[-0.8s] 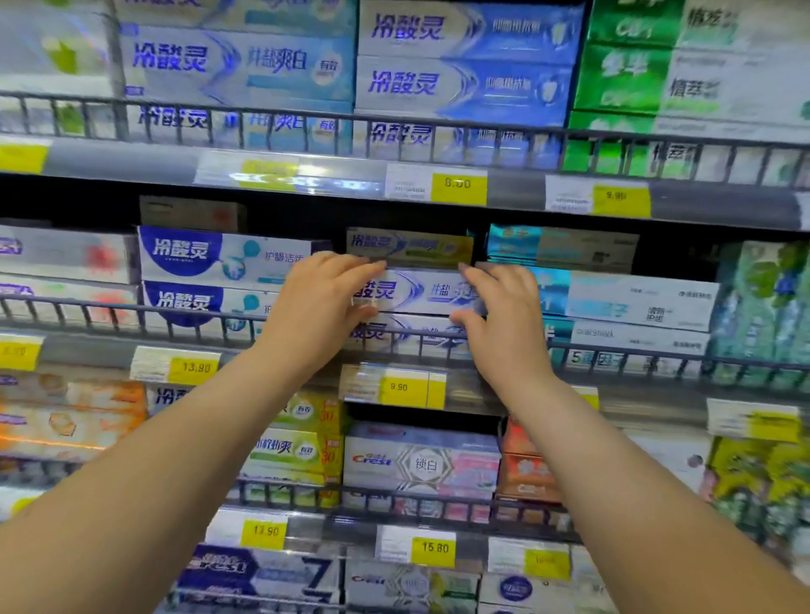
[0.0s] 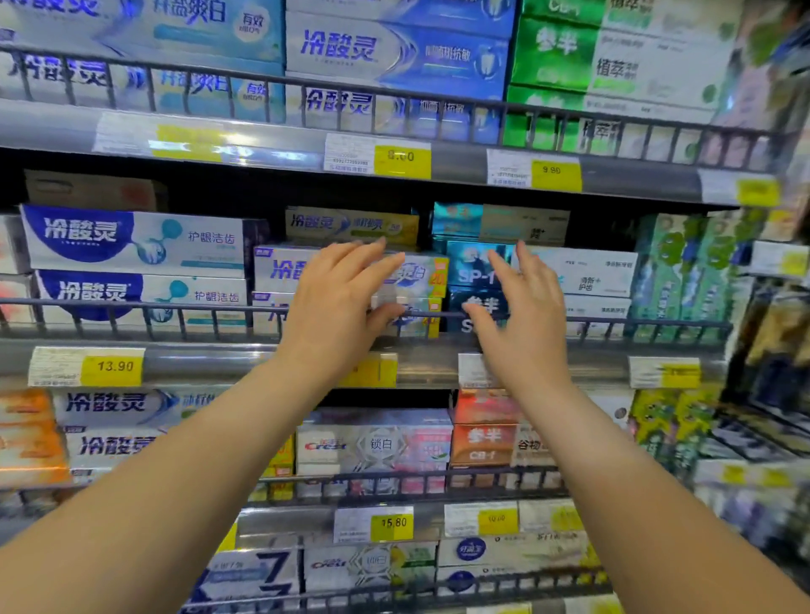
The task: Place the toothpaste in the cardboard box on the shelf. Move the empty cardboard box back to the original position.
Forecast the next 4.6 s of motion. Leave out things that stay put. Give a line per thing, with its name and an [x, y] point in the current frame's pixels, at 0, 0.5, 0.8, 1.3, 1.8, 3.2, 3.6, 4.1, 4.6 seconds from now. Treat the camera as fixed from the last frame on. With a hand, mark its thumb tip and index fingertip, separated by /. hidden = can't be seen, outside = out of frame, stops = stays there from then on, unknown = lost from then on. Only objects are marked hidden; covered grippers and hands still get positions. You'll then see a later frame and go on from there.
left hand: [394, 307]/[391, 260] [517, 282]/[498, 215] [500, 287]/[486, 233] [492, 283]/[475, 226] [486, 288]/[471, 233] unknown
right hand: [466, 295]/[490, 247] [551, 287]/[567, 228] [551, 297]/[565, 240] [556, 288]/[574, 240] [557, 284]/[575, 236] unknown

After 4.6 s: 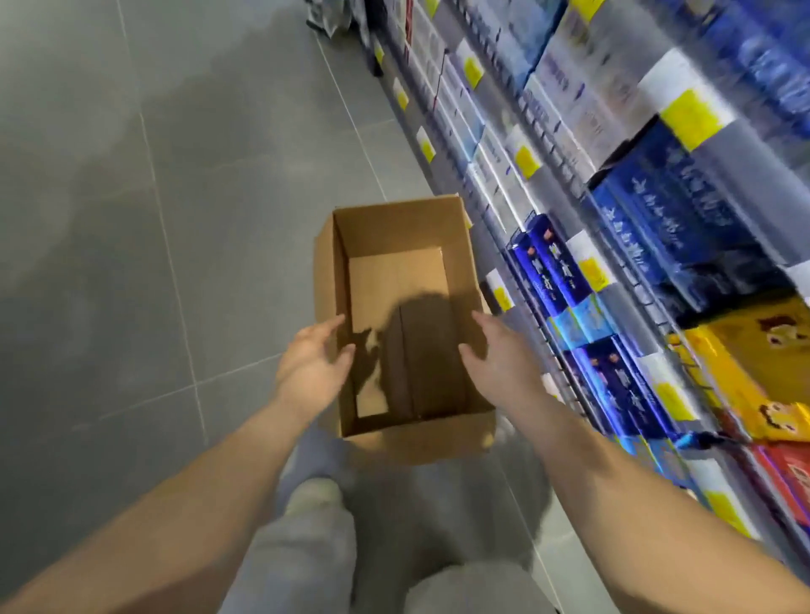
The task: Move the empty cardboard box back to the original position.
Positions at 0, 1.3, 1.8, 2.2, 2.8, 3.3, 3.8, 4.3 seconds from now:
open brown cardboard box: [404, 329] [287, 240] outside outside outside outside outside outside
left hand: [349, 347]/[340, 319] outside outside unknown
right hand: [462, 340]/[475, 307] [416, 160]/[426, 54] outside outside outside outside outside outside

